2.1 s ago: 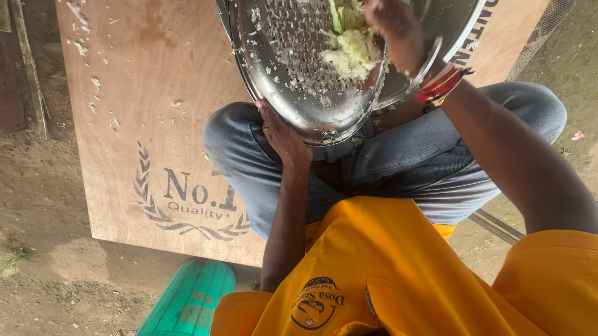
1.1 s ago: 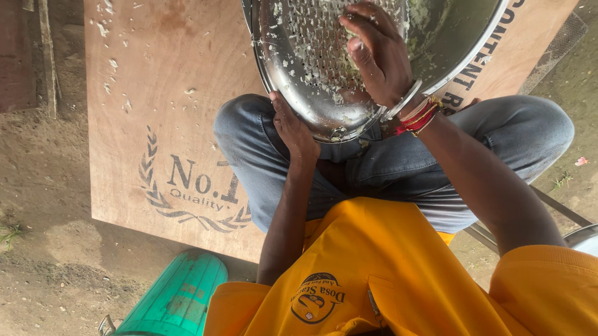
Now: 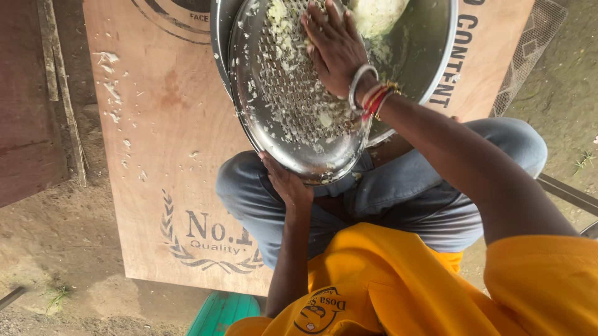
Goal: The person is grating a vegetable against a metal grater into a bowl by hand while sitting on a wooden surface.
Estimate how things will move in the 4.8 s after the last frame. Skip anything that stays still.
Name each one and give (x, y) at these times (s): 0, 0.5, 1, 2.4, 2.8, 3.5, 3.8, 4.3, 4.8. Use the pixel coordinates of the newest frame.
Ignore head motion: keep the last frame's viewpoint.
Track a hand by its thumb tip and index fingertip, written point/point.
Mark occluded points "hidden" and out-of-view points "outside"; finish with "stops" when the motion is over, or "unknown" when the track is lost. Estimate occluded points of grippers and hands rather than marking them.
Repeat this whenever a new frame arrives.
small shredded cabbage piece: (327, 39) (317, 33) (307, 26) (323, 56) (323, 74) (320, 84) (319, 91) (313, 88) (331, 58)
left hand: (294, 160)/(270, 149) (262, 143)/(259, 132) (298, 170)/(265, 160) (270, 156)/(275, 144) (257, 155)/(274, 140) (258, 152)/(278, 140) (258, 151)/(278, 138) (265, 151)/(283, 138) (260, 148)/(282, 141)

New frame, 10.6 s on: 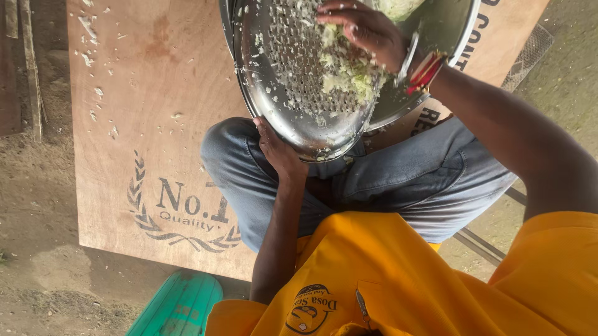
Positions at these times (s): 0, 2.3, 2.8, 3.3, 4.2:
oval metal grater: (306, 61) (313, 61) (316, 69) (316, 61) (309, 59)
small shredded cabbage piece: (348, 61) hidden hidden (354, 65) (323, 18)
left hand: (257, 123)/(275, 109) (265, 122)/(274, 114) (266, 146)/(273, 135) (260, 113)/(269, 103) (257, 110)/(270, 98)

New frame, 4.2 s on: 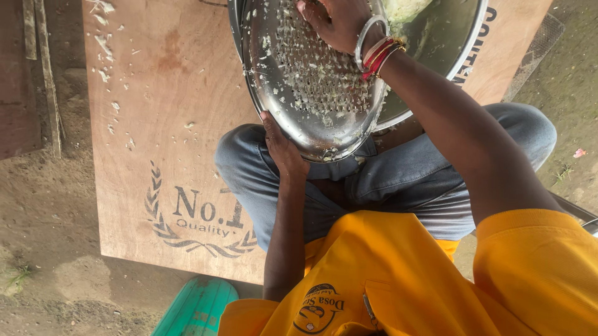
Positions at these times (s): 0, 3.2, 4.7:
small shredded cabbage piece: (329, 19) (351, 37) hidden
right hand: (305, 7)/(310, 8) (331, 28)/outside unknown

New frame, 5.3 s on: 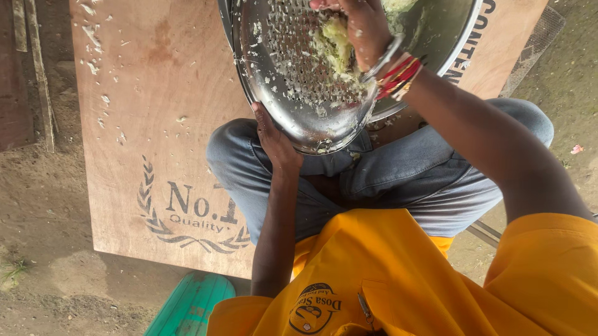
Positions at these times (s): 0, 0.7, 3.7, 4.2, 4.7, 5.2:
oval metal grater: (306, 56) (305, 51) (318, 49) (307, 47) (312, 42) (310, 43)
small shredded cabbage piece: (336, 42) (329, 32) hidden hidden (353, 34) (353, 31)
left hand: (254, 109)/(266, 94) (254, 111)/(272, 92) (271, 122)/(287, 114) (269, 116)/(284, 110) (269, 115)/(281, 102) (262, 114)/(277, 97)
right hand: (334, 3)/outside (313, 30)/(320, 20) unknown

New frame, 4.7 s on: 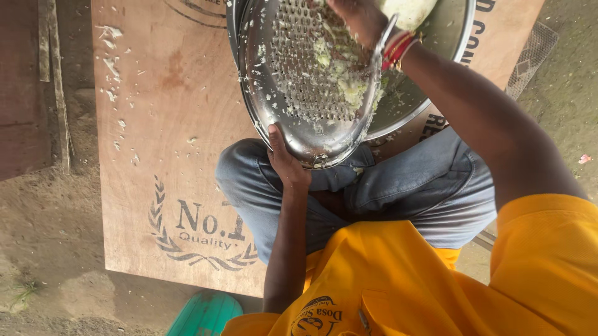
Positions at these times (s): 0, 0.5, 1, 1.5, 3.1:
left hand: (271, 131)/(282, 120) (265, 130)/(279, 115) (267, 132)/(279, 112) (268, 133)/(279, 113) (236, 210)/(234, 208)
right hand: (329, 6)/(323, 1) (312, 35)/(336, 35) unknown

